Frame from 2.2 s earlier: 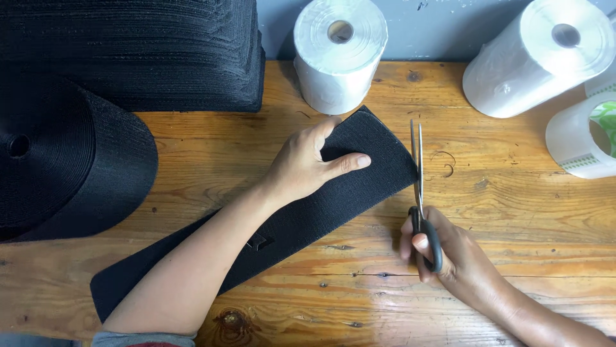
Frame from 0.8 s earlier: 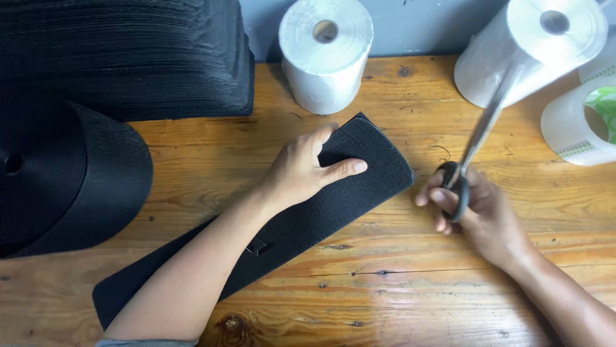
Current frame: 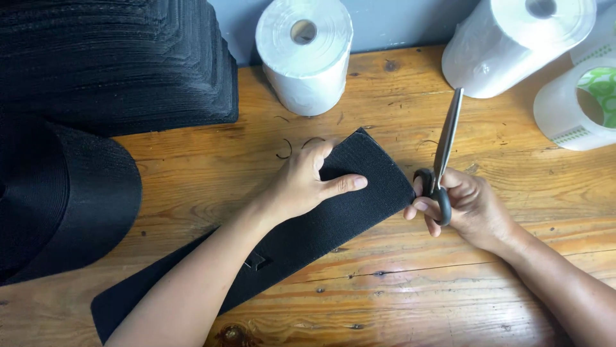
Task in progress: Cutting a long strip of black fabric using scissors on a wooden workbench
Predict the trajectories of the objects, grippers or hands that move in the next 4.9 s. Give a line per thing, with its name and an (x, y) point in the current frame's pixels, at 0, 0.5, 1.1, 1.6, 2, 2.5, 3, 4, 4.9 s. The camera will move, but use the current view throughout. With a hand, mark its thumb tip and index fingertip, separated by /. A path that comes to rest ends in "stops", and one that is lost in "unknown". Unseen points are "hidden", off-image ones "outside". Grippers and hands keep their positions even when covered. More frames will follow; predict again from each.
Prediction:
long black fabric strip: (275, 242) (276, 243) (262, 238) stops
black-handled scissors: (441, 166) (439, 158) (413, 196) (410, 200) (408, 193) (406, 194) (405, 198) (404, 195) (409, 211)
left hand: (364, 179)/(359, 151) (365, 182)/(361, 155) (342, 161)/(339, 135) (344, 162)/(340, 138) (343, 161)/(338, 139) (344, 161)/(338, 142) stops
right hand: (415, 203)/(417, 200) (417, 191)/(420, 194) (421, 233)/(398, 238) (420, 239)/(394, 242) (413, 230)/(396, 237) (409, 230)/(394, 239) (416, 235)/(385, 237) (408, 232)/(396, 246) (435, 253)/(394, 247)

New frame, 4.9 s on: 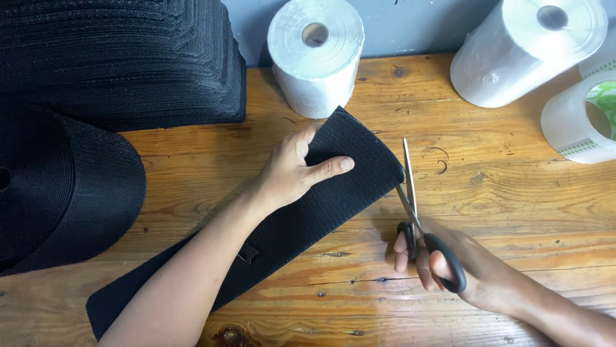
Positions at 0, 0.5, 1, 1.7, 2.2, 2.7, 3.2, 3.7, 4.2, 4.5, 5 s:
long black fabric strip: (268, 234) (268, 235) (268, 235) (270, 234) (276, 239) (278, 241) (280, 242) (280, 242) (277, 241) (266, 233) (264, 232)
black-handled scissors: (414, 216) (414, 203) (413, 200) (470, 171) (454, 165) (452, 167) (455, 166) (451, 165) (450, 168) (429, 195) (417, 204)
left hand: (350, 161)/(346, 147) (352, 164)/(349, 147) (352, 164)/(348, 147) (353, 164)/(352, 148) (363, 176)/(359, 161) (366, 179)/(365, 159) (369, 182)/(364, 165) (369, 182)/(365, 167) (365, 179)/(363, 158) (350, 161)/(350, 145) (347, 160)/(346, 141)
right hand: (440, 259)/(397, 252) (437, 245)/(399, 246) (435, 242)/(403, 248) (439, 214)/(431, 201) (420, 200)/(418, 194) (419, 207)/(421, 207) (420, 204)/(424, 204) (419, 202)/(424, 202) (420, 206)/(422, 206) (435, 232)/(413, 234) (437, 246)/(408, 252)

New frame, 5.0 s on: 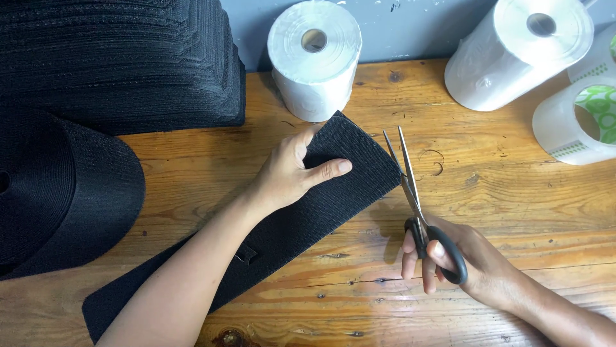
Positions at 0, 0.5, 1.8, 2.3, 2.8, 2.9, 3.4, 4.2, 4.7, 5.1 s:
long black fabric strip: (265, 235) (264, 236) (265, 235) (264, 235) (265, 235) (265, 236) (268, 237) (287, 265) (287, 268) (288, 271)
black-handled scissors: (415, 206) (425, 209) (412, 205) (412, 205) (410, 200) (410, 198) (459, 172) (441, 192) (440, 188) (449, 194)
left hand: (347, 164)/(345, 145) (347, 163)/(346, 141) (348, 165)/(346, 143) (348, 165)/(344, 146) (347, 165)/(345, 147) (348, 165)/(345, 147) (343, 163)/(335, 158) (385, 210)/(357, 200) (382, 199)/(360, 199) (387, 208)/(360, 207)
right hand: (436, 247)/(407, 254) (440, 246)/(409, 251) (428, 241)/(403, 254) (427, 243)/(408, 256) (411, 240)/(419, 257) (412, 240)/(415, 250) (454, 206)/(430, 209) (420, 226)/(427, 213) (450, 223)/(453, 225) (476, 227)/(479, 212)

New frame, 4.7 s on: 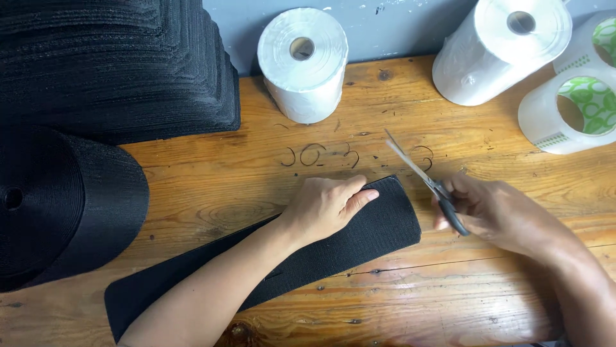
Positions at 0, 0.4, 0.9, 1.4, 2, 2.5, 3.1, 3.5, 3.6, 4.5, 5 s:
black-handled scissors: (429, 182) (439, 187) (431, 197) (432, 196) (428, 197) (429, 196) (428, 196) (427, 197) (427, 197) (432, 193) (430, 198)
right hand: (439, 215)/(442, 217) (464, 218)/(467, 204) (459, 225)/(465, 214) (457, 223)/(463, 214) (456, 225)/(462, 217) (454, 226)/(464, 218) (453, 229)/(465, 221) (449, 234)/(466, 222) (446, 235)/(467, 221) (457, 221)/(461, 224) (450, 233)/(471, 221)

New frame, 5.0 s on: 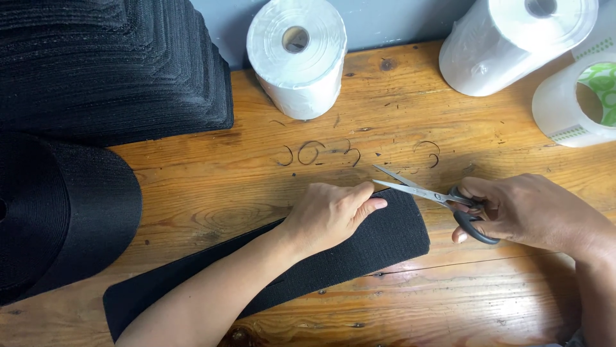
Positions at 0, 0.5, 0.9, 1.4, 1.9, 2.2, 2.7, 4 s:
right hand: (458, 234)/(480, 220) (460, 230)/(477, 222) (454, 238)/(478, 216) (457, 235)/(484, 218) (458, 234)/(484, 217) (457, 228)/(492, 214) (459, 238)/(483, 215) (459, 237)/(483, 216)

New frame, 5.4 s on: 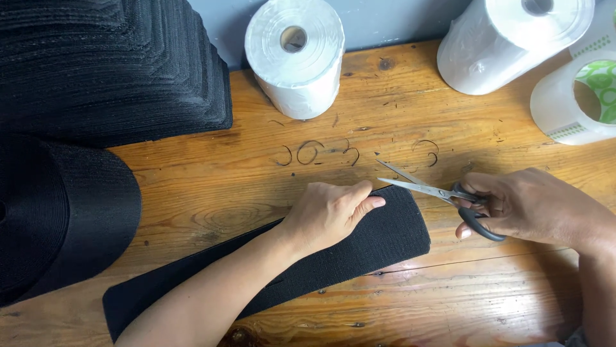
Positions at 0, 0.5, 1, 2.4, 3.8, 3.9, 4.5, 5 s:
black-handled scissors: (442, 193) (437, 196) (434, 199) (431, 196) (428, 194) (428, 194) (426, 194) (433, 187)
right hand: (461, 236)/(484, 214) (457, 233)/(480, 218) (450, 242)/(480, 224) (447, 238)/(479, 221) (446, 234)/(466, 217) (446, 235)/(470, 216) (441, 235)/(469, 219) (451, 217)/(460, 219)

